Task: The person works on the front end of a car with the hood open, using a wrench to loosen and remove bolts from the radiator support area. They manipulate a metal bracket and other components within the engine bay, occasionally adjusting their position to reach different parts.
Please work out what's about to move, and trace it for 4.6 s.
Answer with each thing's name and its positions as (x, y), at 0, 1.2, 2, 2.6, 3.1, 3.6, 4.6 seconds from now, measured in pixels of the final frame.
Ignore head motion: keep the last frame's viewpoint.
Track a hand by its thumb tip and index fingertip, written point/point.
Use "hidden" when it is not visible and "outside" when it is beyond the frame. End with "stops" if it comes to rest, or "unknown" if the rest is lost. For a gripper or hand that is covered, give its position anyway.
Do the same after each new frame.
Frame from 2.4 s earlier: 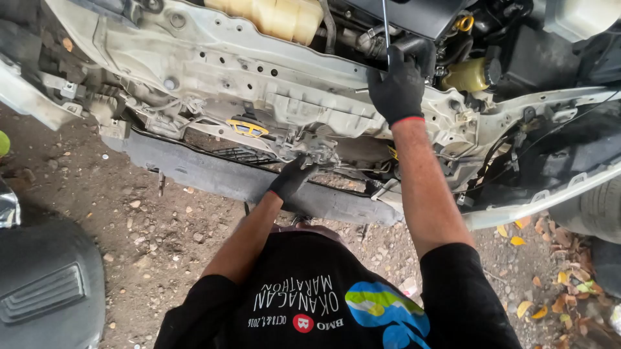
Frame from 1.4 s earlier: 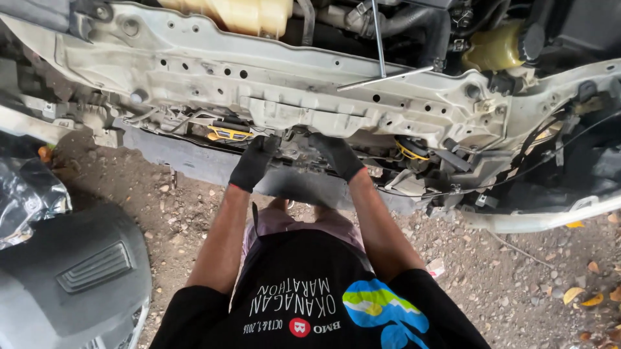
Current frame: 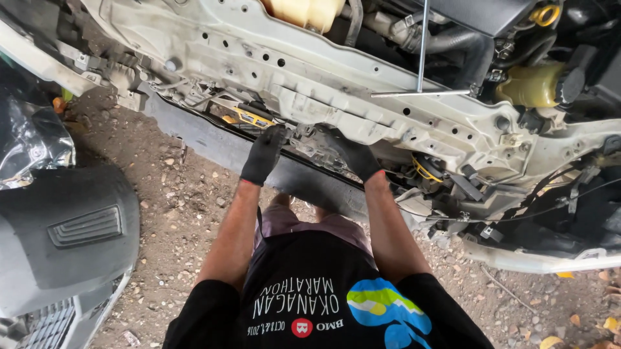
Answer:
grey metal hood latch bracket: (310, 144) (315, 142) (314, 146) (304, 144) (304, 145) (299, 151) (310, 145)
left hand: (282, 132)/(287, 132) (298, 121)/(298, 123) (296, 126)/(302, 123) (284, 122)/(290, 115) (283, 140)/(288, 132) (267, 138)/(272, 131) (286, 136)/(289, 128)
right hand: (329, 137)/(323, 124) (338, 142)/(334, 131) (337, 139)/(338, 136) (319, 137)/(321, 138) (318, 133)/(323, 135) (316, 135)/(324, 130) (318, 135)/(325, 143)

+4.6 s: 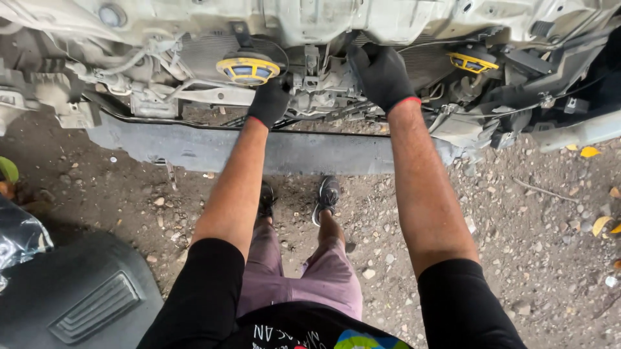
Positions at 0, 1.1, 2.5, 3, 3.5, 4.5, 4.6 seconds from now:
grey metal hood latch bracket: (330, 81) (326, 94) (325, 99) (334, 95) (327, 80) (342, 64) (342, 64)
left hand: (291, 91)/(292, 81) (299, 95)/(295, 89) (288, 83)/(285, 81) (279, 88)/(280, 81) (280, 75)/(282, 67) (297, 68)/(297, 64) (295, 69)/(296, 64)
right hand: (351, 44)/(358, 59) (364, 65)/(369, 53) unknown

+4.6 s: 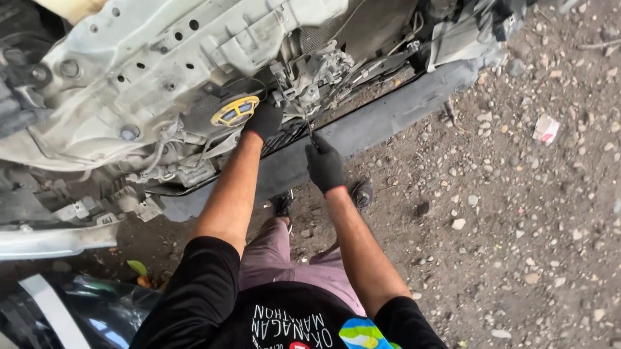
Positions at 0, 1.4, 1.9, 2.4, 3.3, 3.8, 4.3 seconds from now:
grey metal hood latch bracket: (318, 78) (313, 84) (305, 90) (299, 89) (300, 90) (301, 92) (294, 93)
slim bent-tip metal pry tool: (310, 131) (300, 124) (306, 125) (293, 140) (333, 163) (328, 176) (353, 180)
left hand: (281, 107)/(281, 103) (277, 113)/(277, 108) (276, 115)/(275, 109) (265, 130)/(261, 132) (278, 115)/(272, 96) (269, 115)/(269, 100) (246, 99)/(257, 101)
right hand: (307, 146)/(310, 135) (297, 134)/(299, 134) (312, 133)/(312, 136) (300, 155)/(305, 158) (330, 172)/(326, 174) (328, 186)/(325, 190) (348, 187)/(343, 191)

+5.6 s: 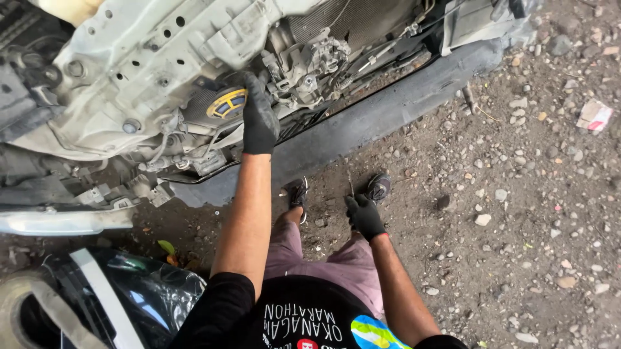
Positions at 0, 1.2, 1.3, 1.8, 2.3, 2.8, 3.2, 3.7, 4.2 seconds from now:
grey metal hood latch bracket: (310, 68) (305, 82) (309, 82) (287, 61) (294, 66) (299, 65) (298, 71) (302, 85) (298, 97)
slim bent-tip metal pry tool: (351, 188) (372, 93) (355, 60) (319, 21) (327, 35) (335, 51) (324, 53) (319, 51) (308, 65)
left hand: (247, 80)/(259, 72) (278, 84)/(270, 76) (281, 82)/(273, 75) (275, 77)/(269, 68) (277, 81)/(269, 71) (280, 83)/(269, 69) (282, 87)/(273, 74) (263, 85)/(270, 80) (258, 84)/(258, 76)
right hand: (348, 197)/(347, 204) (360, 115)/(356, 110) (341, 75)/(340, 74) (297, 41)/(302, 44) (306, 51)/(311, 52) (315, 64)/(319, 60) (311, 61)/(316, 61) (307, 76)/(309, 70) (292, 100)/(303, 86)

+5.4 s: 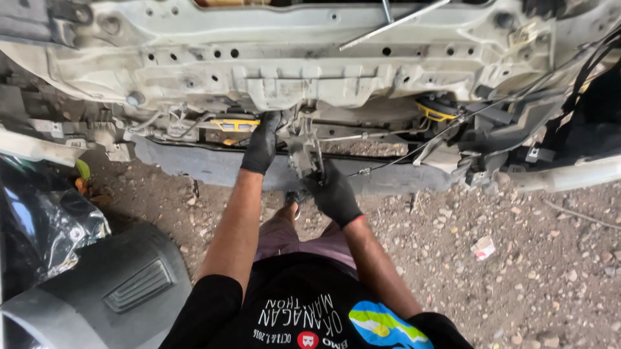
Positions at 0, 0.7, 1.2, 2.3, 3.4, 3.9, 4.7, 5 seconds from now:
grey metal hood latch bracket: (304, 151) (316, 142) (315, 129) (312, 143) (302, 167) (308, 174) stops
slim bent-tip metal pry tool: (319, 158) (342, 139) (342, 113) (337, 116) (324, 148) (324, 148) hidden hidden
left hand: (275, 118)/(278, 106) (278, 118)/(277, 109) (281, 127)/(280, 120) (283, 112)/(282, 111) (265, 140)/(276, 142) (268, 133)/(279, 131) (264, 128)/(280, 132) (259, 127)/(277, 130)
right hand: (305, 178)/(313, 157) (322, 161)/(331, 142) (325, 145)/(329, 122) (330, 127)/(327, 140) (328, 167)/(321, 158) (333, 163)/(325, 175) (338, 154)/(335, 182) (337, 154)/(333, 179)

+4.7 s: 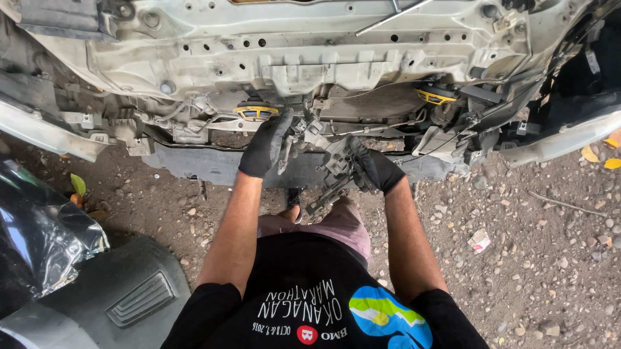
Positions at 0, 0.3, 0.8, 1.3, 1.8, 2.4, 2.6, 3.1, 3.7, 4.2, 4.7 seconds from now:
grey metal hood latch bracket: (330, 157) (329, 155) (322, 157) (323, 152) (320, 149) (314, 154) (313, 154) (316, 163) (317, 162) (319, 164) (311, 160)
slim bent-tip metal pry tool: hidden hidden hidden (355, 133) (356, 139) (348, 146) (347, 147) (349, 149) (361, 141) (353, 138) (352, 142)
left hand: (289, 114)/(300, 121) (285, 113)/(298, 119) (296, 133)/(307, 129) (289, 137)/(299, 131) (292, 137)/(290, 125) (298, 138)/(298, 124) (297, 140)/(296, 125) (296, 147)/(295, 133) (295, 157)/(293, 129) (293, 147)/(292, 135) (285, 142)/(287, 130)
right hand: (355, 138)/(350, 168) (354, 139)/(348, 166) (353, 135)/(347, 165) (350, 145)/(344, 153) (336, 162)/(346, 158) (337, 167)/(337, 159) (339, 169)/(340, 161) (343, 174)/(340, 169) (352, 165)/(351, 159) (353, 161)/(348, 159) (349, 169)/(346, 166)

